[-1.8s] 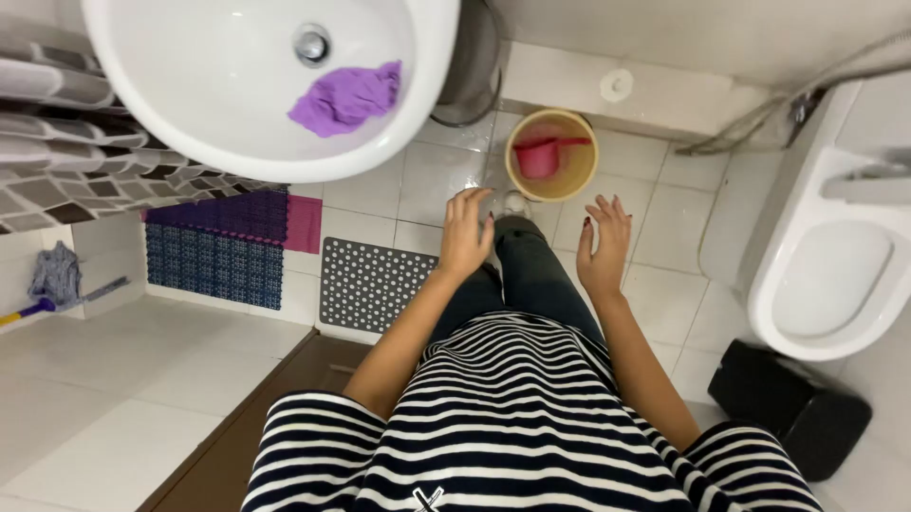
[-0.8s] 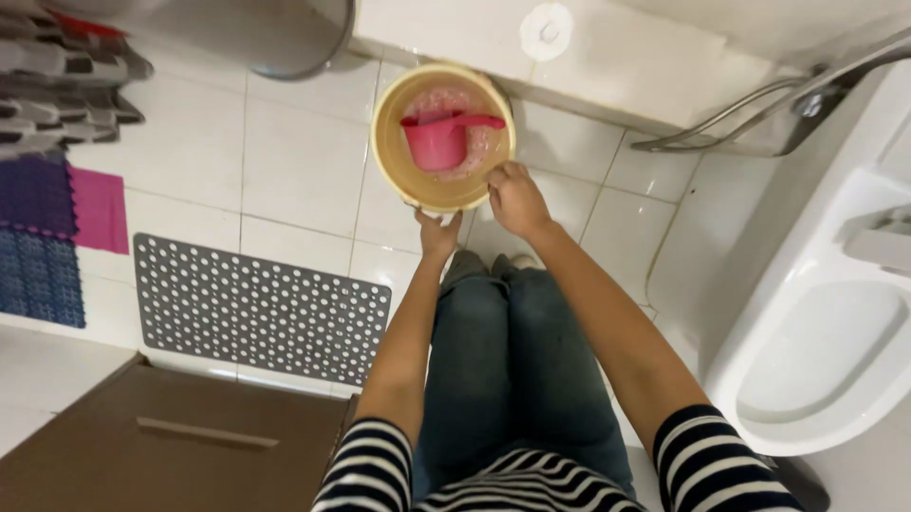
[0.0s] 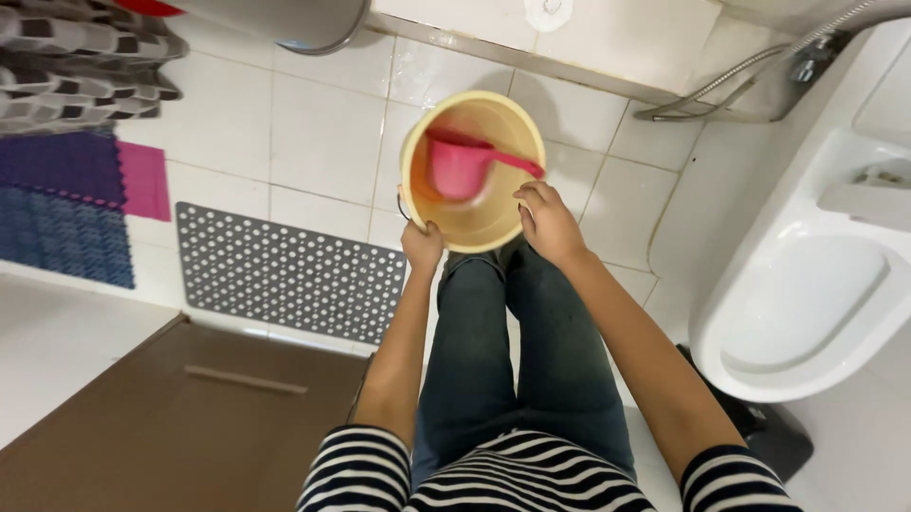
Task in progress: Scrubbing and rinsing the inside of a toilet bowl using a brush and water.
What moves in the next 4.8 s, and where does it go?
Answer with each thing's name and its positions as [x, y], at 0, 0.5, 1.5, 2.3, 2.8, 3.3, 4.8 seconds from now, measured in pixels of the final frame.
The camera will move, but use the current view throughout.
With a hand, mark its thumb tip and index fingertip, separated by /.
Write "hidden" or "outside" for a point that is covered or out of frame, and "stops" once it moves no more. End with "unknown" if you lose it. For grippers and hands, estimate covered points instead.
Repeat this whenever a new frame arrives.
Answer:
yellow plastic bucket: [473, 171] [592, 296] [765, 420] [718, 415] [791, 436] [838, 445] [834, 443]
pink water dipper: [460, 166] [569, 297] [727, 444] outside outside [902, 457] outside
left hand: [428, 222]/[426, 219] [503, 337]/[495, 329] [688, 467]/[666, 446] [674, 469]/[657, 465] [747, 480]/[725, 476] [789, 488]/[764, 478] [800, 502]/[777, 468]
right hand: [521, 210]/[516, 195] [583, 324]/[602, 333] [783, 483]/[764, 438] outside outside outside outside

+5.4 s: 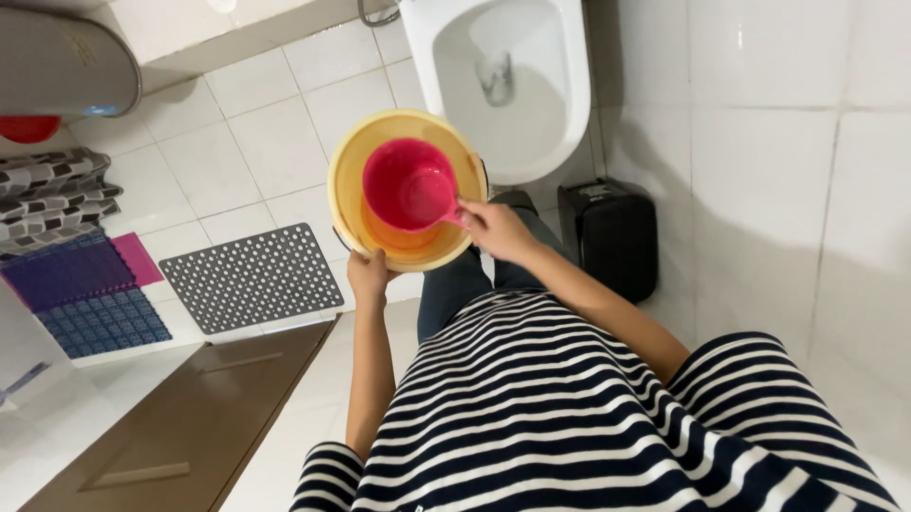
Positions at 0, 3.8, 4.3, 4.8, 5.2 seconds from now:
yellow plastic bucket: [407, 191] hidden [485, 164] [391, 207] [292, 217]
pink water dipper: [411, 185] [422, 218] stops
light blue angled brush with dark blue bristles: hidden [682, 10] outside outside [207, 25]
right hand: [464, 216]/[456, 198] [675, 15]/[675, 16] [695, 31]/[698, 20] outside outside/[306, 14]

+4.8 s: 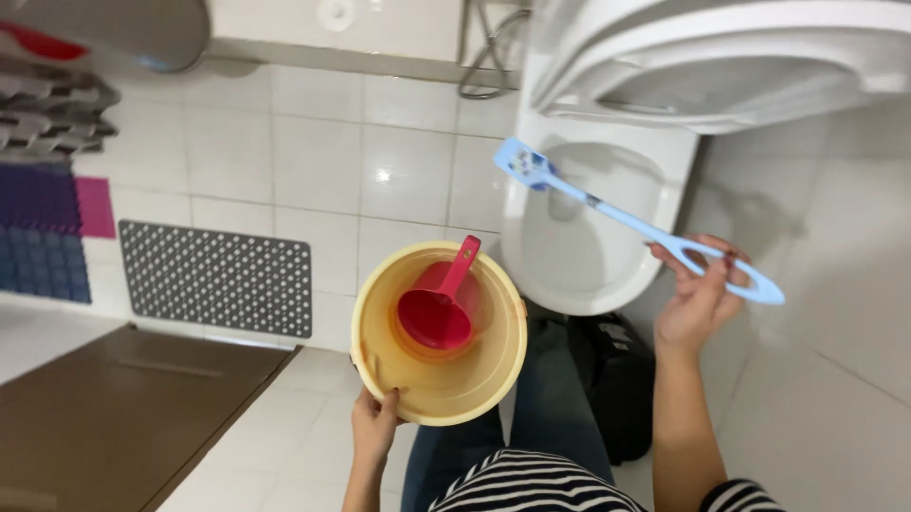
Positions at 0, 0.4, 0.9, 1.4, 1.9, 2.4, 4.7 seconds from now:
yellow plastic bucket: [438, 333] [320, 298] [261, 246] [261, 230] [292, 220] [414, 273] [560, 262]
light blue angled brush with dark blue bristles: [626, 219] [347, 93] [298, 28] [314, 34] [350, 2] stops
left hand: [393, 388]/[392, 377] [289, 359]/[294, 351] [245, 302]/[251, 299] [246, 283]/[254, 280] [264, 279]/[268, 274] [351, 322]/[356, 309] [520, 317]/[502, 296]
right hand: [722, 256]/[706, 237] [435, 102]/[419, 109] [347, 33]/[324, 34] [347, 31]/[343, 50] [405, 137]/[411, 135] [577, 271]/[569, 251] [707, 107]/[714, 100]

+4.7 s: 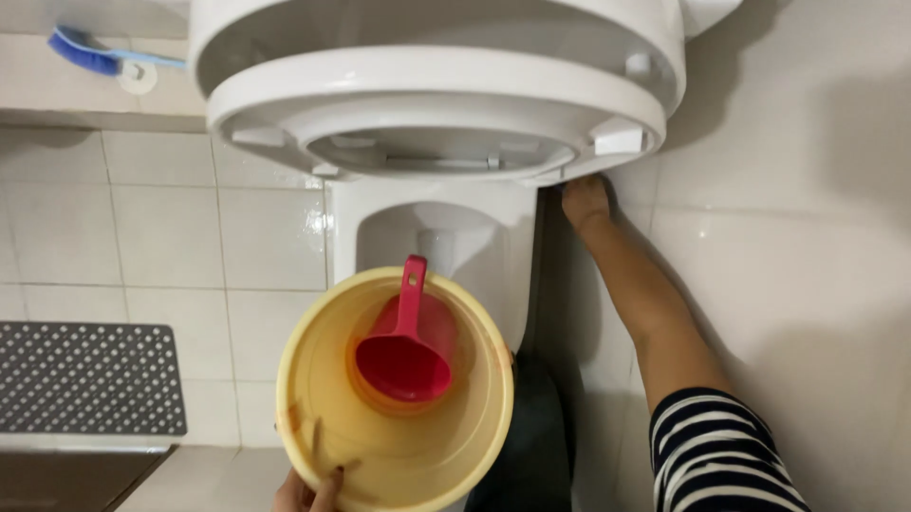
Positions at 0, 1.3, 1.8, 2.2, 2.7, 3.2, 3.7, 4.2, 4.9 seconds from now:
yellow plastic bucket: [396, 390] [288, 458] [240, 486] [206, 426] [244, 358] [279, 330] [289, 346] stops
blue toilet brush with round white head: hidden [579, 240] [568, 423] [442, 349] [438, 361] [440, 390] [416, 323] [428, 314] [428, 330]
left hand: [329, 478]/[315, 445] outside/[252, 499] outside/[215, 500] [213, 470]/[216, 456] [268, 395]/[278, 390] [313, 367]/[321, 360] [298, 384]/[307, 386] [276, 416]/[270, 402] [292, 442]/[297, 411]
right hand: [574, 189]/[581, 182] [589, 274]/[581, 282] outside [466, 398]/[472, 380] [471, 403]/[470, 382] [474, 463]/[475, 449] [424, 346]/[421, 346] [433, 344]/[434, 342] [441, 373]/[447, 363]

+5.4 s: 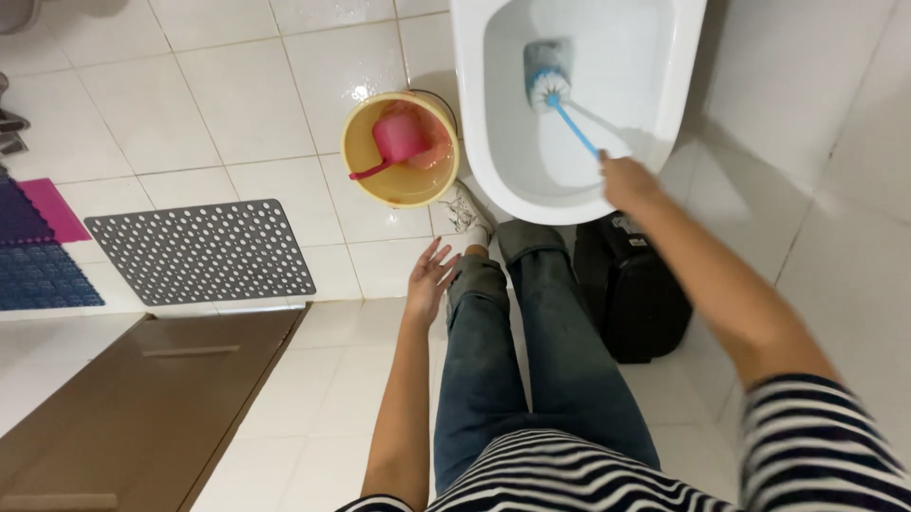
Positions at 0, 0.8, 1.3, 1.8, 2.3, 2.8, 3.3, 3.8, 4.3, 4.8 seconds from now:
pink water dipper: [397, 138] [397, 138] [397, 138] [397, 138] [397, 138] [397, 138] [397, 138] [410, 148] [426, 149] [422, 149]
blue toilet brush with round white head: [575, 129] [568, 176] [597, 201] [595, 212] [621, 92] [666, 83] [645, 147] [585, 155] [586, 146] [578, 142]
left hand: [443, 266]/[438, 240] [462, 282]/[456, 253] [460, 280]/[454, 251] [464, 285]/[458, 254] [462, 289]/[456, 259] [460, 289]/[454, 260] [443, 267]/[443, 247] [399, 181]/[393, 171] [430, 188]/[427, 190] [443, 177]/[436, 173]
right hand: [615, 172]/[605, 147] [622, 220]/[609, 199] [647, 253]/[636, 225] [633, 275]/[628, 236] [658, 168]/[657, 130] [700, 183]/[691, 137] [692, 219]/[681, 177] [623, 219]/[620, 187] [620, 211]/[618, 182] [615, 223]/[611, 190]

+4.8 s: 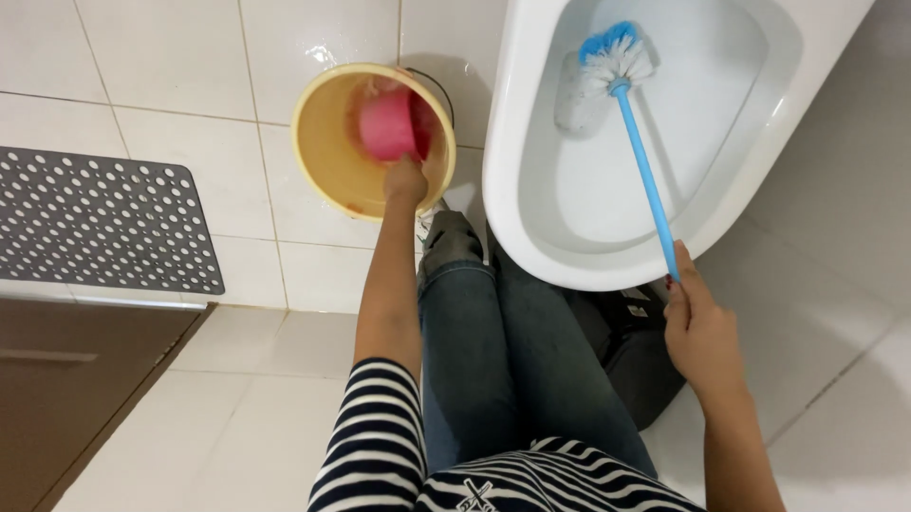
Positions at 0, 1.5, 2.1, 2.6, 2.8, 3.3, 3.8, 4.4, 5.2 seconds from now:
pink water dipper: [394, 127] [497, 171] [365, 203] [382, 209] [372, 216] [376, 225] [396, 217] [416, 184] [420, 130]
blue toilet brush with round white head: [643, 166] [701, 132] [568, 166] [712, 158] [580, 279] [736, 194] [563, 277] [646, 221] [577, 182]
left hand: [414, 169]/[405, 161] [460, 334]/[479, 277] [410, 338]/[393, 296] [404, 315]/[389, 265] [395, 299]/[374, 261] [379, 261]/[379, 248] [378, 262]/[371, 235] [397, 252]/[396, 224] [421, 289]/[423, 257]
right hand: [676, 292]/[679, 244] [736, 225]/[725, 177] [573, 276]/[584, 237] [724, 261]/[722, 214] [614, 366]/[613, 315] [735, 287]/[740, 224] [601, 380]/[592, 334] [654, 301]/[654, 257] [583, 265]/[579, 234]

